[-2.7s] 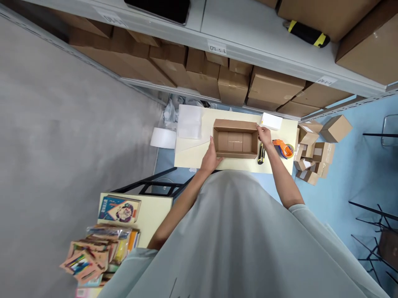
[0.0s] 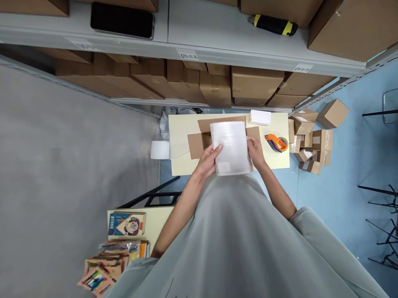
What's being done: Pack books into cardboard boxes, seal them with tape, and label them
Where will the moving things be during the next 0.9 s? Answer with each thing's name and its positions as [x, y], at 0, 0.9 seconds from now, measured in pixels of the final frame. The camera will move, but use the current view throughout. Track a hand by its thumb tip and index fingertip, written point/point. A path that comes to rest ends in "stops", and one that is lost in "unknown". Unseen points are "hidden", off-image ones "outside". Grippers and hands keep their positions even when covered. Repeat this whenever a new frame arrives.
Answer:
white foam packing sheet: [231, 148] [242, 150]
left hand: [222, 145]/[224, 145] [211, 151]/[209, 135]
right hand: [248, 135]/[246, 140] [240, 138]/[234, 146]

